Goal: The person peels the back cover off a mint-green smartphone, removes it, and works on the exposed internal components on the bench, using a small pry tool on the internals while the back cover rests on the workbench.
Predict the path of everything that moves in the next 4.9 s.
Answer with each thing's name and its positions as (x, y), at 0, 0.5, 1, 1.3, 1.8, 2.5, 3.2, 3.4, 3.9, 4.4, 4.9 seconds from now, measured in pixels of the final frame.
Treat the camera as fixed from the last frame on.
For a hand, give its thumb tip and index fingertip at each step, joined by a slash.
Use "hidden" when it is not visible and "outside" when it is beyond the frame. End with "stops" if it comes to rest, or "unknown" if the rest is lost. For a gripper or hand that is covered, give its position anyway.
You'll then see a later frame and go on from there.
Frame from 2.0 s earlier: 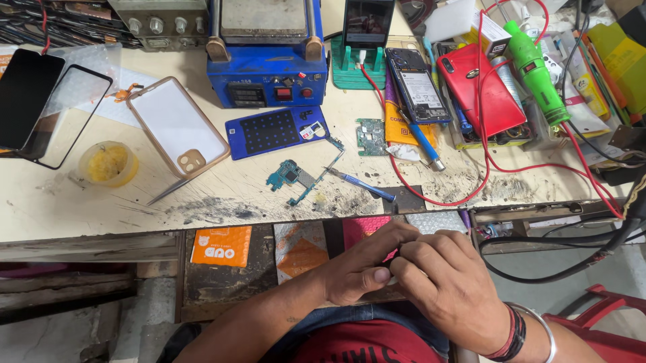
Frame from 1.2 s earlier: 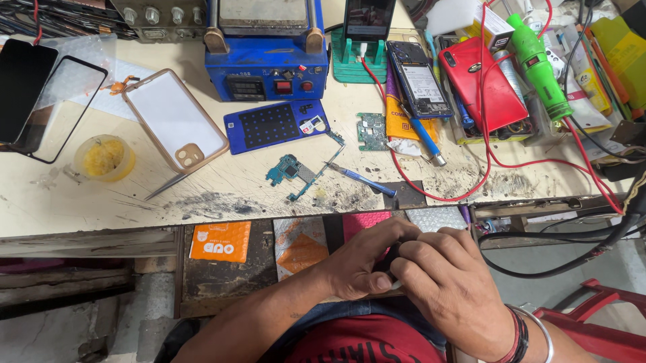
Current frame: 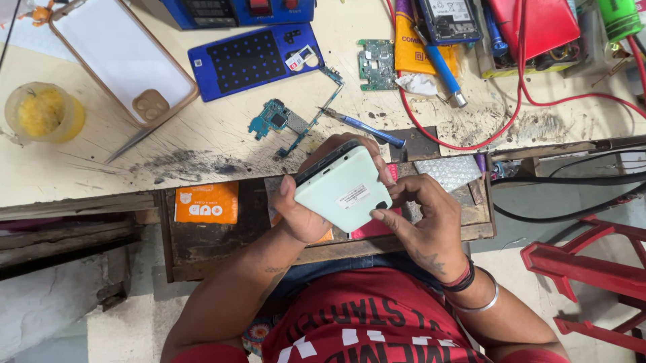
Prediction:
mint-green smartphone: (344, 189) (336, 187) (326, 174) (321, 172) (311, 174) (318, 181) (330, 182) (332, 181) (334, 175) (333, 169) (329, 159)
left hand: (276, 178)/(365, 159) (270, 175)/(361, 153) (256, 160)/(352, 145) (250, 157)/(345, 151) (241, 163)/(333, 155) (246, 168)/(336, 162) (259, 170)/(350, 150) (264, 170)/(355, 153) (262, 162)/(351, 138) (257, 157)/(348, 128) (253, 145)/(343, 115)
right hand: (373, 213)/(395, 192) (361, 214)/(387, 184) (351, 201)/(379, 170) (347, 199)/(373, 168) (337, 198)/(361, 167) (344, 209)/(369, 184) (353, 204)/(379, 193) (357, 204)/(380, 194) (363, 195)/(379, 186) (369, 193)/(385, 181) (370, 178)/(381, 176)

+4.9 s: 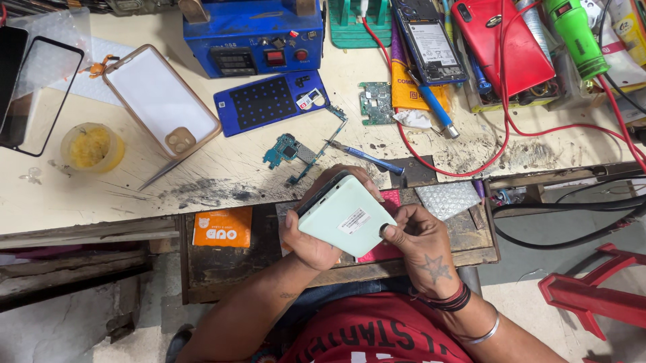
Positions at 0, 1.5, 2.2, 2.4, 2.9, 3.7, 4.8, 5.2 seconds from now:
mint-green smartphone: (346, 215) (330, 199) (336, 215) (342, 234) (346, 260) (353, 278) (363, 289) (364, 290)
left hand: (282, 212)/(360, 179) (258, 208)/(333, 165) (269, 249)/(331, 181) (275, 283)/(334, 204) (291, 331)/(330, 245) outside/(335, 279) (352, 343)/(346, 316) (352, 346)/(347, 317)
right hand: (384, 229)/(395, 227) (377, 205)/(365, 207) (376, 212)/(366, 218) (378, 234)/(368, 226) (384, 237)/(374, 232) (391, 237)/(377, 237) (392, 240)/(381, 246) (392, 236)/(379, 245)

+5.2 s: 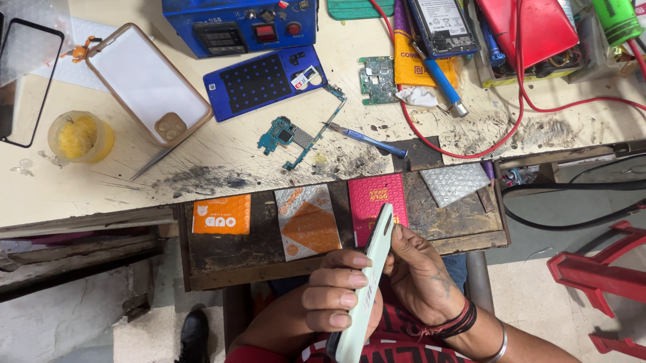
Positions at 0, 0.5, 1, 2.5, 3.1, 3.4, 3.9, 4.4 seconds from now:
mint-green smartphone: (366, 285) (366, 286) (343, 278) (385, 314) (397, 331) stops
left hand: (353, 343)/(347, 315) (352, 342)/(349, 320) (347, 287)/(319, 282) (391, 239)/(409, 235) (403, 262)/(424, 262) (409, 271)/(427, 272) stops
right hand: (398, 229)/(384, 238) (396, 227)/(383, 237) (388, 236)/(385, 241) (411, 328)/(381, 313) outside/(390, 348) outside/(399, 359) outside outside

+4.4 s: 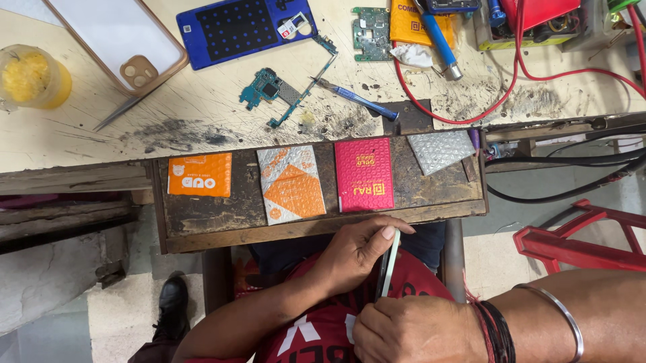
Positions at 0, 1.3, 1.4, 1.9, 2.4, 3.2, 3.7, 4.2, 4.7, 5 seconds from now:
mint-green smartphone: (384, 288) (385, 293) (384, 293) (368, 284) (370, 288) (372, 284) (353, 274) (336, 231) stops
left hand: (393, 233)/(408, 232) (393, 235)/(407, 236) (393, 236)/(408, 235) (358, 223)/(392, 209) (364, 237)/(394, 221) (356, 227)/(401, 235) (318, 219)/(379, 227) (276, 198)/(347, 177) (287, 207)/(343, 174) (287, 205)/(353, 186)
right hand: (373, 345)/(381, 334) (375, 360)/(377, 346) (373, 360)/(375, 346) (389, 277)/(395, 239) (386, 274)/(402, 226) (397, 268)/(407, 221) (643, 284)/outside (365, 266)/(377, 237) (360, 250)/(374, 223) (357, 250)/(372, 215)

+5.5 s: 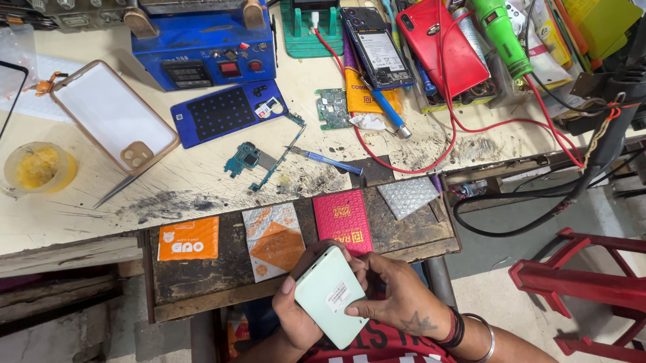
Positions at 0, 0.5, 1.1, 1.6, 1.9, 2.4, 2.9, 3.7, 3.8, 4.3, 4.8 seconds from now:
mint-green smartphone: (332, 295) (327, 314) (322, 302) (327, 301) (326, 301) (326, 302) (327, 299) (327, 298) (328, 300) (326, 293) (298, 241)
left hand: (285, 279)/(339, 251) (277, 313)/(330, 267) (267, 291)/(314, 251) (276, 287)/(327, 254) (276, 287)/(327, 255) (278, 287)/(327, 256) (276, 284)/(327, 252) (277, 283)/(326, 249) (278, 282)/(328, 252) (269, 277)/(323, 242) (239, 243)/(288, 193)
right hand: (349, 315)/(363, 282) (351, 332)/(364, 303) outside outside/(630, 192) outside/(609, 171) outside/(610, 174) outside/(604, 177) outside/(636, 178) outside/(644, 179) (466, 251)/(459, 245) (332, 254)/(341, 228)

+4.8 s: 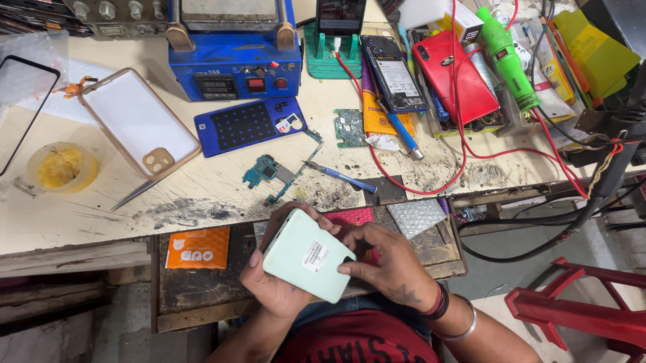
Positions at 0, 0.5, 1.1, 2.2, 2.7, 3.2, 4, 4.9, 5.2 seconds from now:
mint-green smartphone: (308, 256) (308, 252) (309, 255) (305, 258) (300, 263) (298, 263) (304, 264) (311, 277) (312, 283)
left hand: (252, 255)/(302, 207) (262, 256)/(309, 208) (266, 261)/(315, 218) (252, 267)/(305, 222) (241, 280)/(291, 226) (236, 289)/(281, 230) (240, 298)/(278, 234) (261, 332)/(284, 262) (265, 349)/(286, 275)
right hand: (339, 272)/(350, 245) (333, 268)/(345, 238) (332, 272)/(346, 240) (333, 270)/(355, 253) (338, 262)/(353, 250) (342, 252)/(355, 245) (345, 252)/(349, 248) (349, 259)/(350, 258) (352, 256)/(349, 259)

